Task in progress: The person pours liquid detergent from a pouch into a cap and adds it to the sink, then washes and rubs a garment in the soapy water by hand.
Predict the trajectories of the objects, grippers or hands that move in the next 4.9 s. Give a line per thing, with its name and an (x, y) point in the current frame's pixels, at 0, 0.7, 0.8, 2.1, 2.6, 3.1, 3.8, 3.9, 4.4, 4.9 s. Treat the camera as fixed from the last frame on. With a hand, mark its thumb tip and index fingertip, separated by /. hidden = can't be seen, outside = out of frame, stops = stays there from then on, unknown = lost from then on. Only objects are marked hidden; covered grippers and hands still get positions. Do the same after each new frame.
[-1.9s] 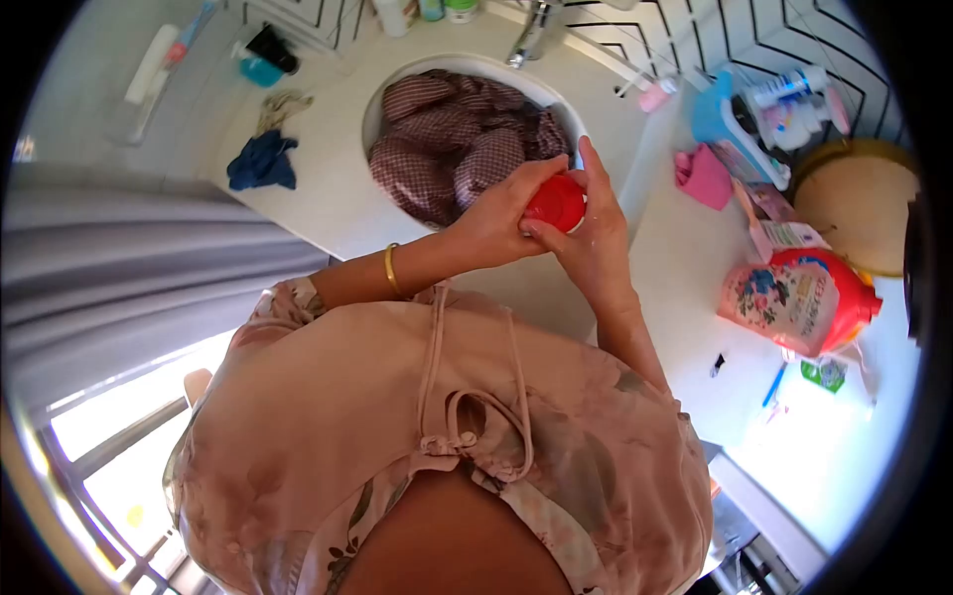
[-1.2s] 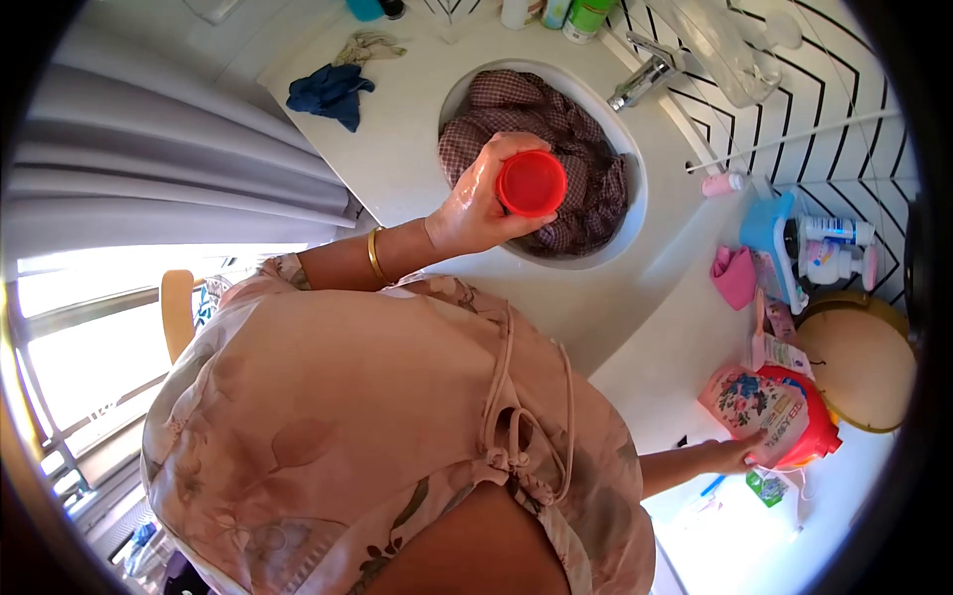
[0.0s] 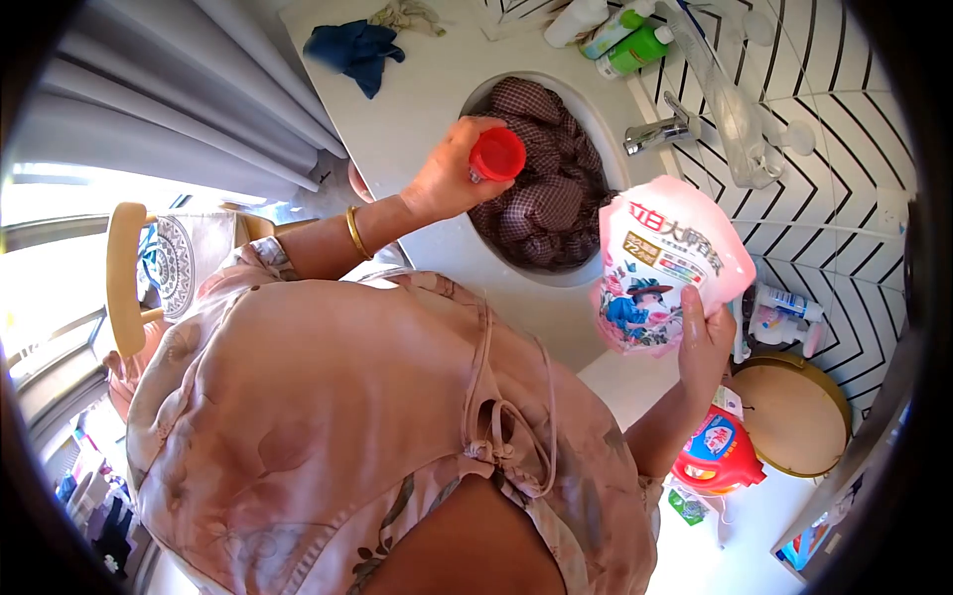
red detergent cap: (497, 155) (530, 172) (532, 173) (537, 182) (534, 187) (533, 198) (527, 208) (524, 209) (534, 208) (568, 188)
pink detergent pouch: (667, 268) (628, 225) (629, 225) (637, 225) (644, 231) (656, 250) (690, 268) (696, 269) (624, 247) (631, 265)
left hand: (505, 182)/(501, 127) (547, 204)/(550, 146) (547, 206)/(551, 147) (551, 214)/(558, 161) (549, 218)/(554, 167) (543, 227)/(549, 176) (531, 233)/(537, 188) (530, 233)/(535, 188) (543, 236)/(547, 183) (567, 217)/(571, 161)
right hand: (691, 285)/(683, 289) (676, 235)/(681, 238) (676, 232)/(681, 238) (684, 217)/(696, 227) (692, 226)/(705, 236) (702, 244)/(716, 255) (747, 271)/(759, 283) (752, 273)/(762, 282) (663, 263)/(663, 265) (650, 284)/(644, 284)

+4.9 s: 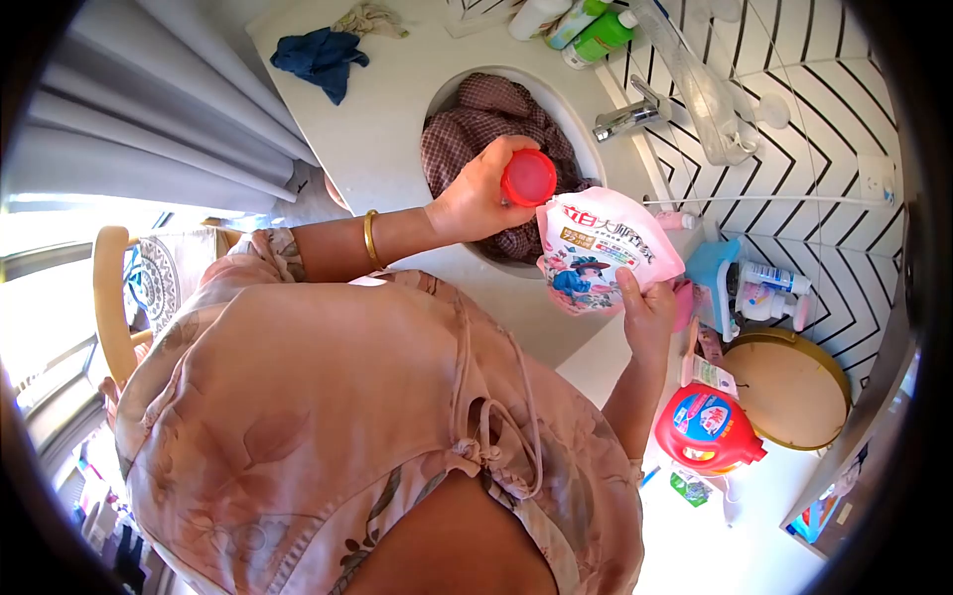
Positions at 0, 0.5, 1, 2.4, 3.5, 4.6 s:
red detergent cap: (529, 177) (518, 182) (508, 181) (423, 56) (400, 19) (400, 19)
pink detergent pouch: (603, 250) (703, 358) (704, 388) stops
brown checked garment: (488, 134) (488, 134) (488, 134) (488, 134) (509, 165) (537, 131)
left hand: (533, 207)/(533, 150) (529, 208)/(524, 157) (520, 203)/(514, 158) (440, 61)/(422, 36) (506, 159)/(511, 132) outside
right hand: (624, 269)/(619, 269) (705, 384)/(704, 377) (702, 395)/(695, 401) (566, 174)/(561, 170) (575, 201)/(579, 205) (558, 156)/(564, 136)

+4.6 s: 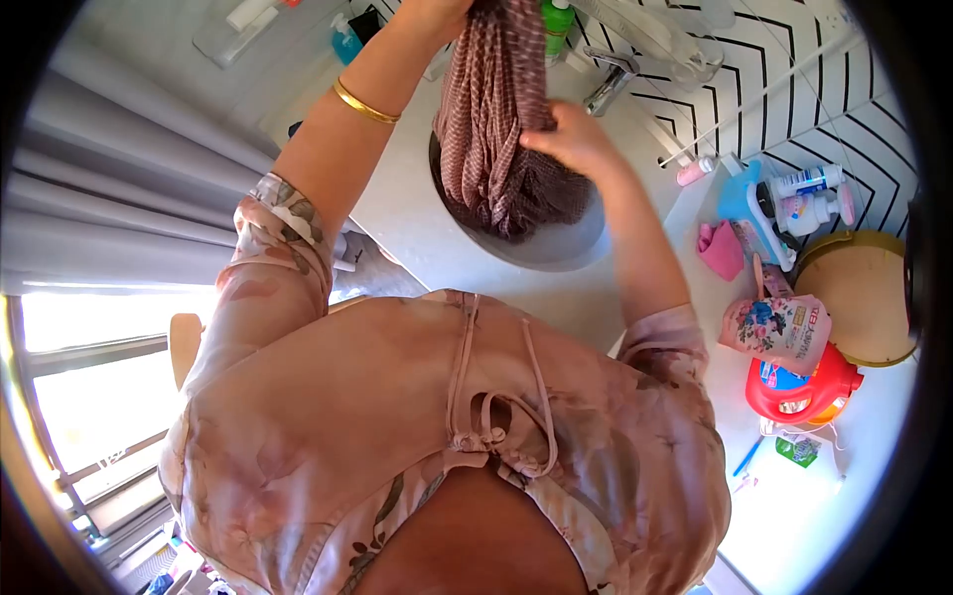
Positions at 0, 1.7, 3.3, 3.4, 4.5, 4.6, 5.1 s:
brown checked garment: (499, 126) hidden hidden (546, 174) (459, 139) (436, 133) (389, 128)

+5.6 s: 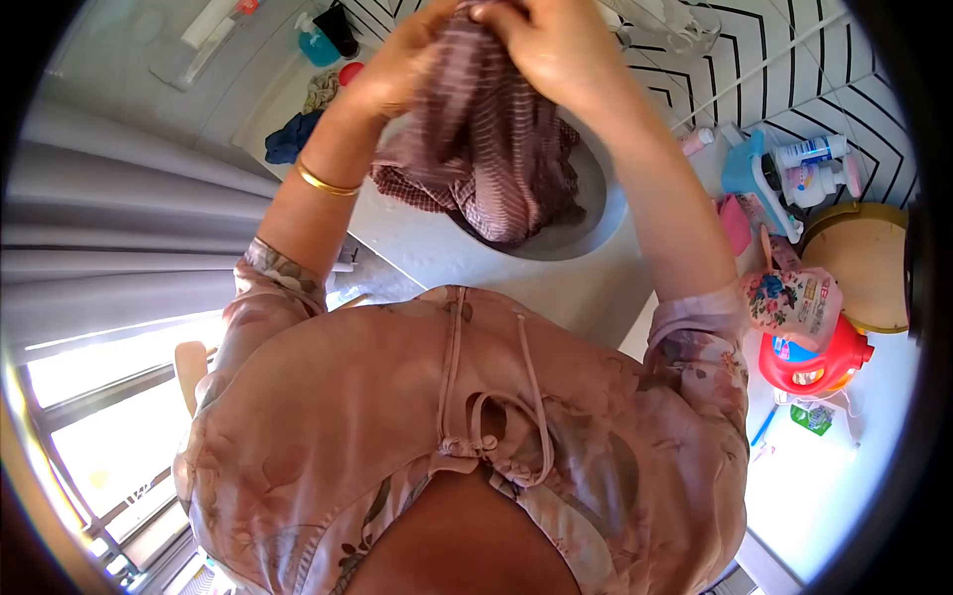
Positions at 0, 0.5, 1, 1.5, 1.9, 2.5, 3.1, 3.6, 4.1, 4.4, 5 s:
brown checked garment: (484, 134) (418, 123) (408, 119) (377, 117) (469, 99) (497, 151) (453, 119) (482, 166) (489, 163) (529, 171) (479, 167)
left hand: (462, 34)/(491, 2) outside unknown
right hand: (496, 3)/outside (491, 150)/(482, 126) (523, 193)/(537, 171) (571, 186)/(583, 197) unknown

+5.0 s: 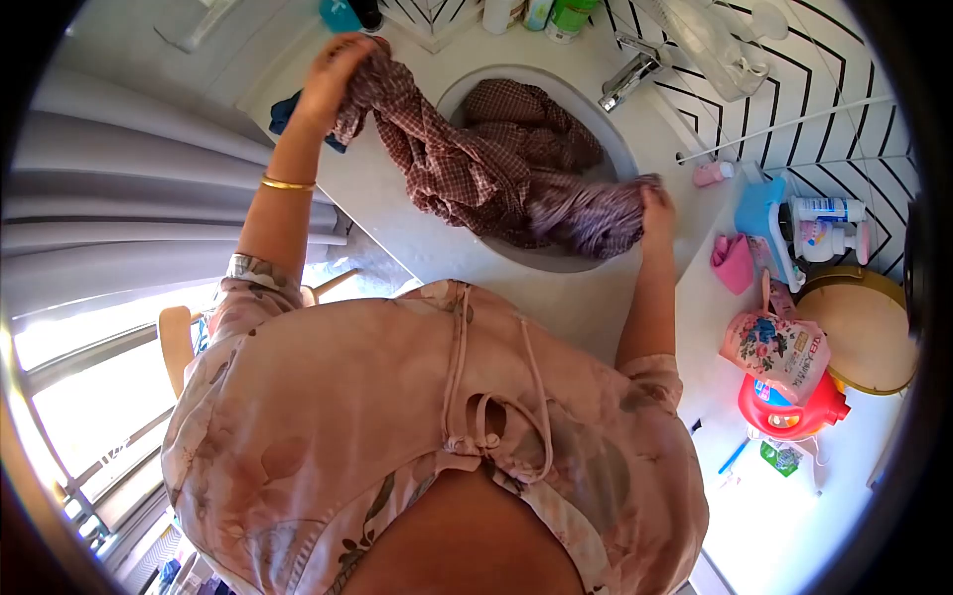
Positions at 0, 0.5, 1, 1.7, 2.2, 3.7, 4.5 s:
brown checked garment: (499, 171) (515, 161) (520, 165) (545, 178) (640, 130) (520, 145) (603, 108)
left hand: (367, 51)/(377, 44) (506, 201)/(501, 165) (486, 75)/(473, 71) (712, 100)/(681, 78) (466, 58)/(505, 23) (530, 203)/(545, 196) (609, 38)/(637, 8)
right hand: (627, 191)/(633, 186) (542, 237)/(548, 198) (628, 206)/(630, 197) (598, 117)/(648, 57) (805, 143)/(816, 92) (559, 205)/(567, 181) (630, 171)/(635, 141)

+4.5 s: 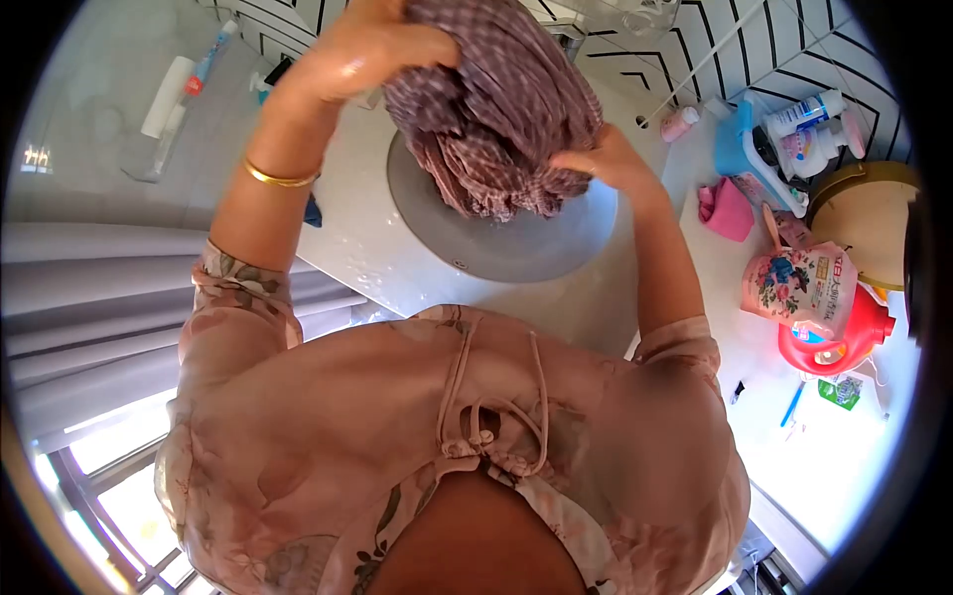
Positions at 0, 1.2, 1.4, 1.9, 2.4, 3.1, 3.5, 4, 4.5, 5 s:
brown checked garment: (494, 116) (483, 159) (505, 156) (513, 129) (461, 123) (460, 105) (477, 162) (472, 162) (485, 160) (484, 161)
left hand: (439, 57)/(468, 6) (490, 221)/(502, 206) (484, 181)/(505, 171) (393, 84)/(434, 36) (428, 80)/(465, 18) (354, 39)/outside (429, 145)/(466, 106) (482, 193)/(501, 177) (462, 150)/(484, 137) (434, 123)/(418, 121)
right hand: (559, 162)/(562, 129) (523, 225)/(526, 217) (539, 175)/(537, 156) (627, 124)/(616, 100) (524, 204)/(544, 124) (631, 121)/(629, 64) (539, 184)/(543, 146) (525, 225)/(526, 192) (507, 218)/(528, 171) (535, 167)/(544, 153)

